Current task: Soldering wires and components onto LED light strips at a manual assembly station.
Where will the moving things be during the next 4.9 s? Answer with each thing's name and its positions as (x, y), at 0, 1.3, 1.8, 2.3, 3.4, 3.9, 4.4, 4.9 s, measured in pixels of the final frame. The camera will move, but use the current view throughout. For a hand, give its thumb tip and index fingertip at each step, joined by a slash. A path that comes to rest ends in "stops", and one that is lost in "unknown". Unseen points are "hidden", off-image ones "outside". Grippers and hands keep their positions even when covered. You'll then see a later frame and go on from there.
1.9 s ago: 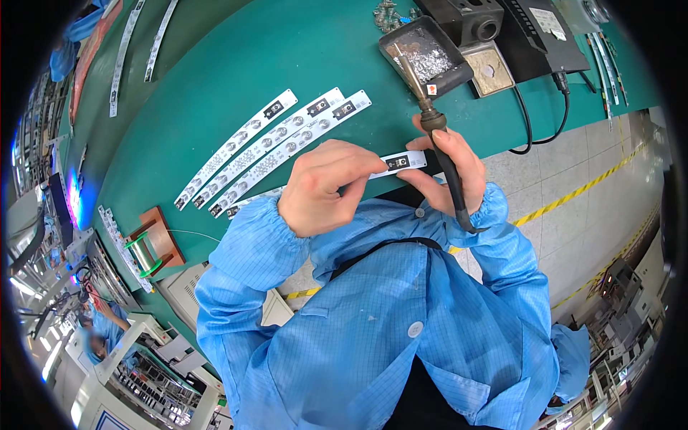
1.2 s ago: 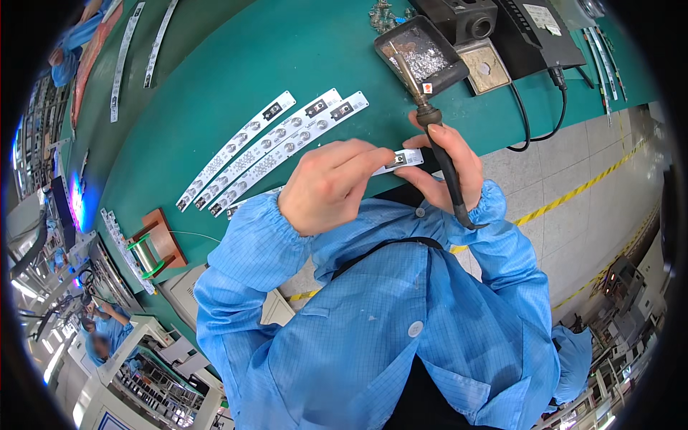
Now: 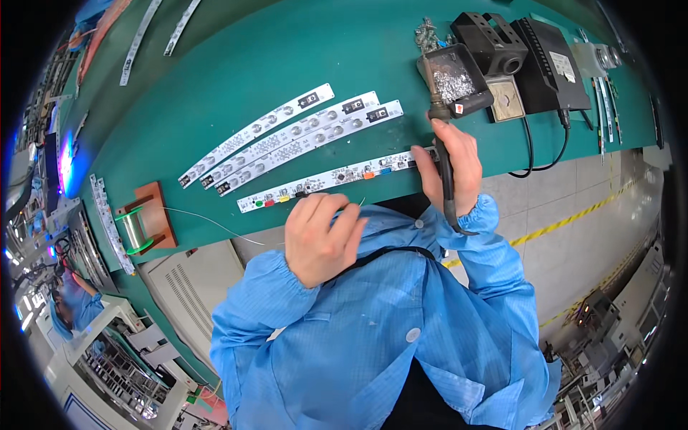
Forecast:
soldering iron: (441, 134) (480, 151) (482, 159) (481, 157) (475, 144) (493, 146) (412, 229) (402, 224)
solder wire: (253, 241) (284, 223) (285, 222) (284, 220) (283, 218) (279, 222) (258, 240) (254, 241)
left hand: (355, 222)/(357, 211) (389, 198)/(382, 197) (391, 197)/(383, 197) (389, 189)/(384, 190) (387, 176)/(383, 177) (382, 190)/(377, 192) (347, 187)/(345, 185) (349, 180)/(345, 181)
right hand: (422, 150)/(435, 121) (481, 150)/(470, 142) (490, 158)/(478, 149) (488, 155)/(476, 146) (476, 145)/(464, 138) (482, 157)/(492, 135) (405, 229)/(405, 220) (393, 223)/(394, 210)

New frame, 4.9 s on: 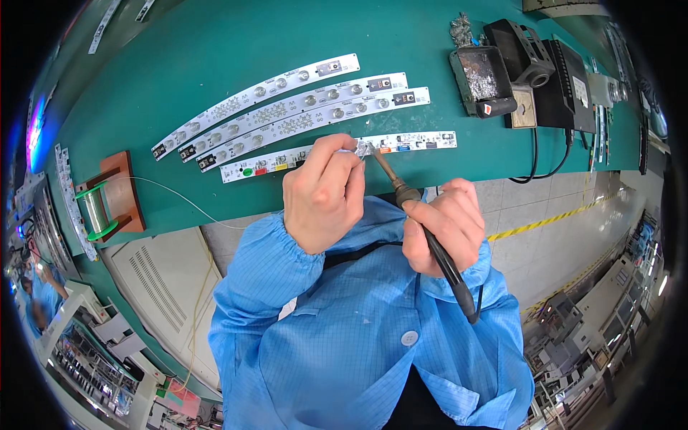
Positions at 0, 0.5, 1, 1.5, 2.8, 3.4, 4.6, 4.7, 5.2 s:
soldering iron: (421, 220) (425, 222) (490, 159) (463, 154) (507, 148) (502, 151) (453, 164) (457, 162) (453, 137)
solder wire: (239, 228) (238, 226) (240, 243) (240, 243) (240, 243) (240, 243) (240, 243) (240, 243) (239, 249)
white LED strip board: (335, 149) (335, 149) (333, 152) (334, 162) (337, 175) hidden hidden hidden hidden
white LED strip board: (308, 121) (308, 121) (308, 121) (308, 121) (308, 121) (308, 127) (326, 165) (328, 164) (326, 154)
left hand: (357, 165)/(355, 165) (359, 166)/(356, 167) (223, 200)/(225, 206) (228, 202)/(221, 195) (209, 199)/(218, 190) (271, 152)/(270, 129) (304, 222)/(306, 213) (313, 234)/(312, 219) (316, 229)/(316, 224)
right hand: (411, 218)/(414, 203) (413, 216)/(415, 201) (474, 167)/(486, 144) (443, 155)/(460, 140) (477, 160)/(506, 142) (474, 163)/(505, 142) (429, 174)/(450, 163) (432, 172)/(454, 158) (435, 149)/(448, 125)

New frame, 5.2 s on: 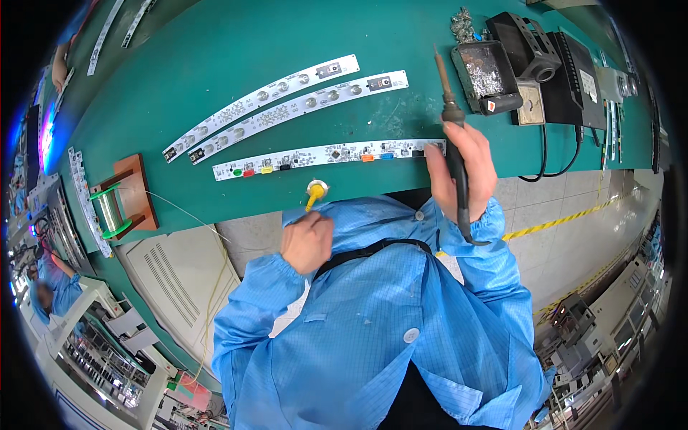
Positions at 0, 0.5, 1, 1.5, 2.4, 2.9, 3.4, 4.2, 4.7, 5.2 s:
soldering iron: (455, 134) (494, 174) (492, 159) (488, 147) (483, 140) (509, 149) (494, 147) (504, 146) (490, 151) (498, 149)
solder wire: (249, 247) (265, 220) (257, 232) (264, 214) (264, 213) (246, 215) stops
white LED strip board: (328, 155) (326, 155) (326, 155) (328, 155) (325, 155) (319, 156) (328, 165) (341, 169) stops
left hand: (325, 227)/(325, 222) (380, 191)/(379, 193) (359, 206)/(355, 210) (386, 177)/(379, 181) (387, 174)/(381, 178) (247, 201)/(241, 194) (224, 195)/(216, 181) (230, 204)/(227, 193) (211, 196)/(210, 185) (222, 196)/(219, 185)
right hand: (438, 147)/(449, 122) (494, 187)/(487, 165) (495, 162)/(483, 148) (487, 150)/(474, 138) (486, 142)/(470, 131) (496, 160)/(507, 139) (468, 154)/(488, 138) (471, 163)/(504, 135) (454, 171)/(492, 140) (471, 171)/(500, 140)

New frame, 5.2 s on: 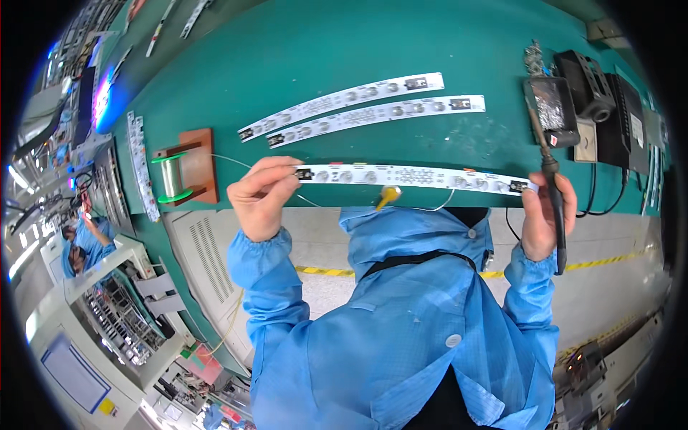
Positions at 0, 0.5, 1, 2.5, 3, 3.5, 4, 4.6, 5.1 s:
soldering iron: (553, 181) (539, 190) (553, 188) (535, 180) (510, 176) (536, 189) (534, 183) (532, 173) (557, 188)
solder wire: (314, 204) (314, 204) (314, 204) (314, 204) (314, 204) (303, 219) (319, 212) (320, 210) (316, 228)
white LED strip board: (375, 114) (375, 114) (375, 114) (391, 152) (391, 168) stops
left hand: (293, 181)/(293, 170) (270, 178)/(272, 165) (285, 182)/(284, 169) (369, 158)/(378, 153) (396, 220)/(406, 204) (430, 224)/(429, 221) (439, 189)/(437, 190) (441, 188)/(438, 190) (426, 199)/(424, 199)
right hand: (526, 198)/(555, 172) (505, 205)/(544, 190) (525, 204)/(559, 184) (508, 192)/(535, 170) (492, 183)/(508, 165) (532, 201)/(531, 174) (532, 189)/(522, 175) (535, 184)/(521, 168) (554, 198)/(554, 177)

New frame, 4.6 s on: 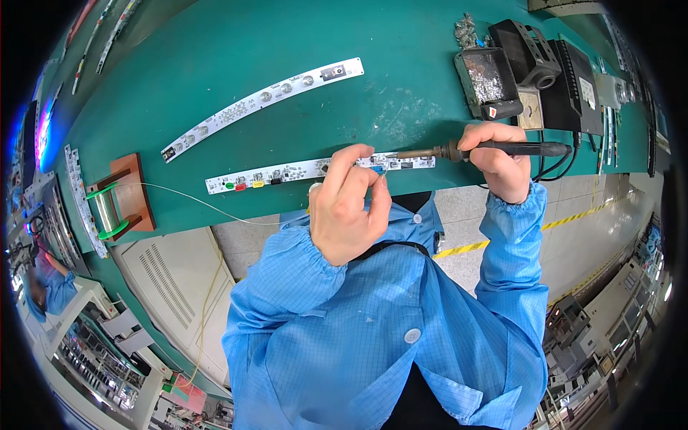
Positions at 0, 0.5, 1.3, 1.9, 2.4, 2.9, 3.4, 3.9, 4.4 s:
soldering iron: (475, 150) (505, 162) (437, 224) (391, 241) (393, 241) (521, 173) (461, 154) (469, 163) (472, 156)
solder wire: (253, 223) (250, 243) (232, 243) (229, 241) (230, 239) (226, 236) (243, 237) stops
white LED strip board: (319, 168) (317, 168) (313, 168) (311, 168) (314, 168) (308, 168) (321, 165) (337, 174) (334, 170)
left hand: (377, 179)/(373, 182) (361, 194)/(359, 195) (331, 191)/(330, 192) (335, 187)/(330, 187) (338, 185)/(333, 185) (323, 200)/(320, 196) (219, 185)/(212, 177) (199, 192)/(195, 178) (205, 201)/(198, 185)
right hand: (481, 161)/(462, 147) (504, 172)/(500, 151) (430, 231)/(434, 212) (385, 233)/(377, 229) (385, 233)/(378, 226) (503, 191)/(521, 166) (439, 165)/(452, 142) (443, 178)/(463, 160) (442, 177)/(467, 148)

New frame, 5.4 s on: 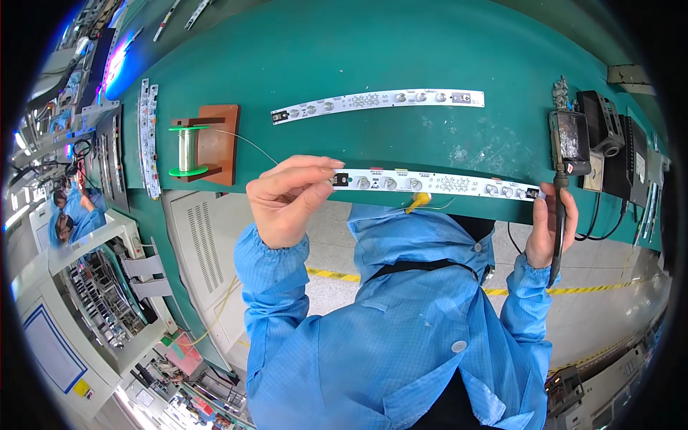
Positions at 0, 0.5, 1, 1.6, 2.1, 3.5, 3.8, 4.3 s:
soldering iron: (560, 196) (561, 198) (574, 213) (527, 195) (517, 195) (547, 199) (546, 199) (562, 208)
solder wire: (274, 162) (274, 162) (274, 162) (274, 162) (347, 210) (367, 190) stops
white LED strip board: (441, 184) (450, 179) outside stops
white LED strip board: (376, 100) (376, 100) (376, 100) (420, 158) stops
left hand: (326, 188)/(330, 172) (323, 178)/(327, 159) (359, 77)/(354, 45) (405, 167)/(418, 157) (431, 214)/(440, 209) (460, 192)/(460, 191) stops
right hand: (540, 204)/(560, 188) (545, 204)/(563, 186) (558, 220)/(577, 202) (508, 201)/(524, 188) (498, 199)/(511, 186) (545, 200)/(538, 188) (544, 200)/(537, 188) (565, 211)/(562, 196)

